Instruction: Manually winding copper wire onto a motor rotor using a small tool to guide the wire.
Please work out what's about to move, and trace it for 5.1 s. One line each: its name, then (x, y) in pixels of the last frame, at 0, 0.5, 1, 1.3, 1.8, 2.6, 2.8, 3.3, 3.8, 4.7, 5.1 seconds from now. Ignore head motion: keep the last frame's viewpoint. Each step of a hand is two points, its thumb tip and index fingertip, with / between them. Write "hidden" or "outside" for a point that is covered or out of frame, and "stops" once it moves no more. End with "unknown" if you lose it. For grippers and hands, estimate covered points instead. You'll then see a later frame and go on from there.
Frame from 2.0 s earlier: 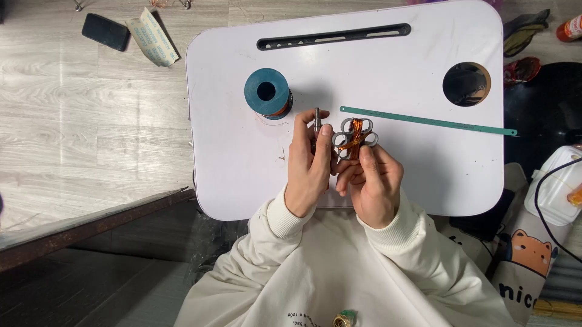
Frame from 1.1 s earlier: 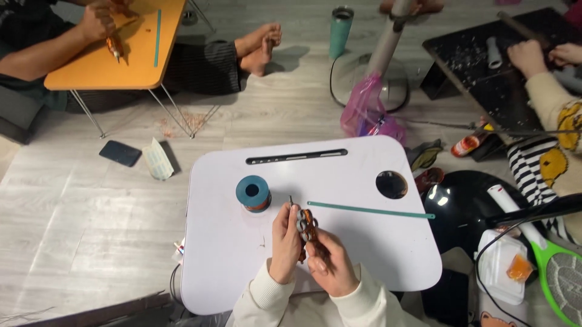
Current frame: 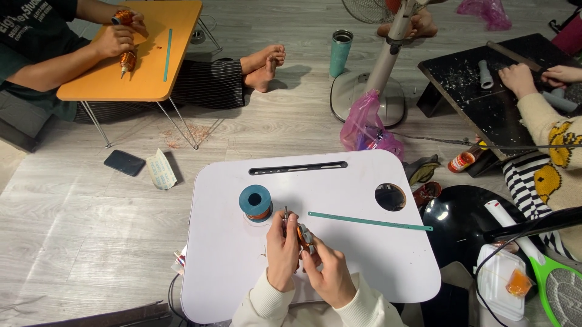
copper-wound motor rotor: (286, 229) (288, 226) (292, 235) (290, 236) (290, 236) (287, 238) (287, 238) (295, 235) (292, 233) (299, 238) (297, 237)
gray multi-ring core wrapped in copper wire: (306, 239) (308, 231) (309, 237) (309, 236) (313, 233) (316, 233) (316, 234) (311, 237) (311, 233) (327, 230) (328, 228)
left hand: (292, 217)/(297, 219) (293, 215)/(296, 219) (294, 215)/(301, 221) (302, 224)/(303, 215) (308, 239)/(301, 215) (305, 239)/(300, 217) (305, 238)/(301, 218) (309, 237)/(310, 220) (313, 235)/(307, 217) (313, 237)/(302, 210) (305, 242)/(297, 204)
right hand: (305, 255)/(304, 235) (310, 245)/(303, 234) (320, 242)/(306, 237) (322, 241)/(308, 239) (326, 238)/(308, 236) (331, 238)/(320, 224) (331, 239)/(319, 225) (323, 236)/(306, 237) (306, 252)/(313, 224) (333, 234)/(330, 246) (339, 232)/(331, 238)

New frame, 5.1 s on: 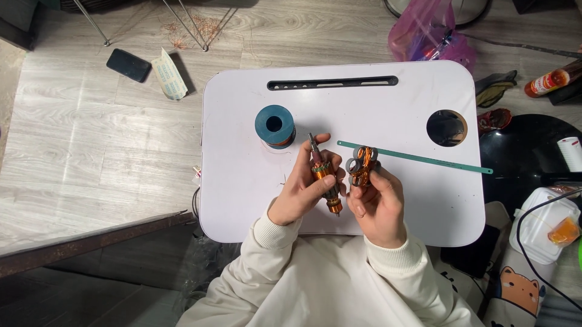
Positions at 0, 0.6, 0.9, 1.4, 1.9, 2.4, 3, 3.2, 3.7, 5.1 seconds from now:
copper-wound motor rotor: (324, 174) (321, 167) (315, 162) (321, 165) (315, 164) (311, 160) (315, 162) (315, 163) (309, 166) (323, 167)
gray multi-ring core wrapped in copper wire: (363, 165) (347, 175) (345, 170) (355, 167) (357, 168) (352, 173) (336, 192) (341, 189) (343, 183) (354, 172)
left hand: (334, 181)/(326, 134) (341, 176)/(333, 144) (335, 170)/(327, 139) (348, 168)/(335, 142) (332, 156)/(335, 144) (325, 154)/(326, 140) (338, 154)/(338, 152) (337, 150)/(336, 153) (331, 151)/(331, 154) (342, 175)/(344, 141)
right hand: (377, 171)/(365, 178) (364, 175)/(348, 192) (360, 180)/(347, 156) (372, 169)/(351, 174) (377, 167)/(358, 179) (372, 170)/(353, 183) (348, 185)/(330, 202) (346, 182)/(327, 200) (344, 186)/(335, 197) (369, 171)/(343, 170)

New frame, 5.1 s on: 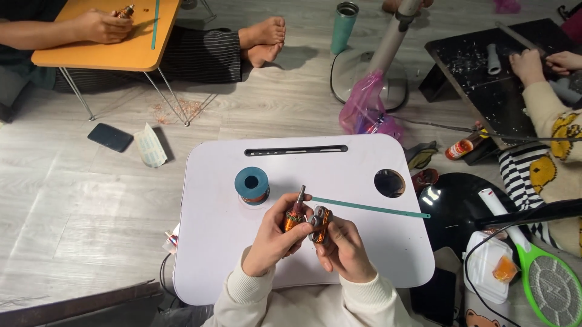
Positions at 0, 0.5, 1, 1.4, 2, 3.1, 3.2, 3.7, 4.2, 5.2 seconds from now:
left hand: (309, 226)/(309, 198) (313, 224)/(307, 197) (313, 220)/(307, 199) (316, 225)/(314, 202) (303, 228)/(311, 204) (311, 232)/(315, 202) (313, 225)/(316, 198) (319, 226)/(317, 194) (321, 235)/(317, 202) (325, 243)/(321, 204)
right hand: (331, 223)/(310, 223) (337, 220)/(320, 229) (339, 218)/(323, 224) (337, 220)/(322, 232) (325, 221)/(322, 233) (325, 237)/(316, 234) (323, 236)/(314, 234) (321, 233)/(315, 233) (323, 219)/(324, 217) (328, 218)/(328, 222)

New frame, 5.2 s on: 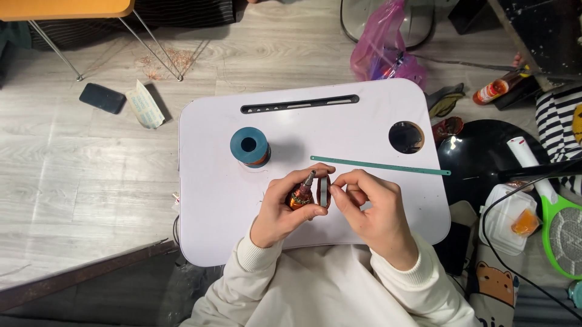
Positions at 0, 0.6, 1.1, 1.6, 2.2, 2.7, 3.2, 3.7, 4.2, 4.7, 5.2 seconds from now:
copper-wound motor rotor: (300, 196) (297, 193) (297, 195) (295, 193) (294, 191) (293, 193) (291, 196) (292, 196) (292, 193) (297, 187) (291, 187)
gray multi-ring core wrapped in copper wire: (324, 192) (321, 192) (320, 193) (317, 190) (314, 188) (314, 191) (313, 194) (314, 193) (314, 183) (322, 184) (323, 181)
left hand: (333, 214)/(328, 171) (323, 209)/(328, 171) (319, 207)/(322, 171) (318, 202)/(324, 167) (313, 196)/(319, 165) (314, 200)/(316, 167) (309, 202)/(312, 172) (311, 202)/(318, 171) (310, 196)/(311, 161) (317, 187)/(309, 159) (311, 184)/(300, 168)
right hand: (336, 185)/(336, 190) (337, 197)/(330, 179) (338, 202)/(328, 173) (331, 207)/(321, 185) (315, 212)/(315, 181) (311, 226)/(319, 179) (310, 224)/(323, 171) (314, 219)/(322, 190) (314, 208)/(324, 172) (319, 194)/(319, 175) (326, 191)/(321, 182)

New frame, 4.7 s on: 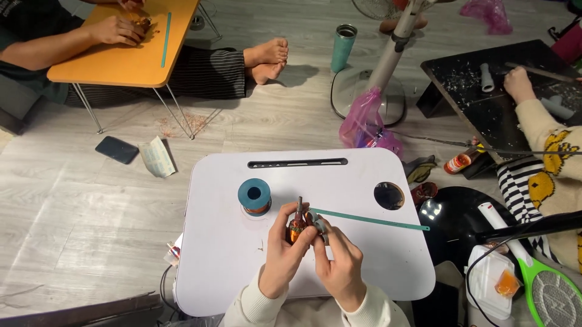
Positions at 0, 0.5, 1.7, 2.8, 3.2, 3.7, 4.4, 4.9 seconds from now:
copper-wound motor rotor: (297, 229) (292, 229) (283, 227) (299, 225) (299, 222) (295, 224) (295, 222) (307, 229)
left hand: (314, 230)/(308, 205) (309, 226)/(300, 213) (304, 235)/(288, 201) (328, 238)/(308, 204) (320, 226)/(298, 195) (306, 220)/(304, 204) (323, 234)/(311, 207) (332, 234)/(318, 219)
right hand: (316, 236)/(317, 218) (323, 232)/(318, 225) (333, 225)/(319, 238) (320, 234)/(314, 236) (325, 226)/(318, 245) (337, 224)/(325, 235) (324, 238)/(318, 243) (322, 230)/(322, 249)

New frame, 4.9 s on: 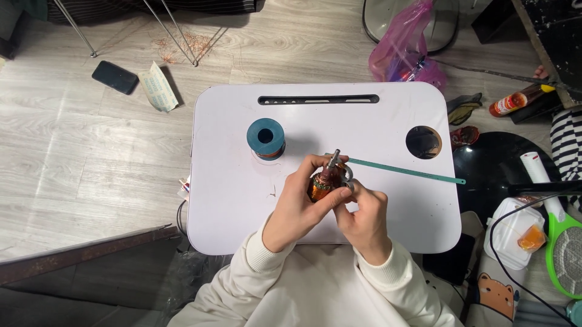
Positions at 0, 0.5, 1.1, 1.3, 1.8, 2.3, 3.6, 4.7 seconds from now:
copper-wound motor rotor: (322, 185) (300, 168) (296, 165) (304, 168) (300, 170) (308, 166) (306, 167) (298, 171)
gray multi-ring core wrapped in copper wire: (345, 177) (337, 186) (332, 200) (330, 206) (317, 193) (328, 186) (322, 183) (329, 184)
left hand: (352, 193)/(336, 174) (324, 162)/(312, 152) (318, 156)/(310, 148) (325, 159)/(321, 156) (313, 155)/(317, 172) (325, 154)/(314, 164) (312, 149)/(319, 162) (305, 146)/(311, 162)
right hand: (340, 186)/(339, 206) (336, 197)/(322, 218) (345, 209)/(329, 241) (342, 213)/(328, 243) (331, 201)/(324, 189) (335, 187)/(326, 191) (331, 191)/(325, 180) (348, 184)/(331, 183)

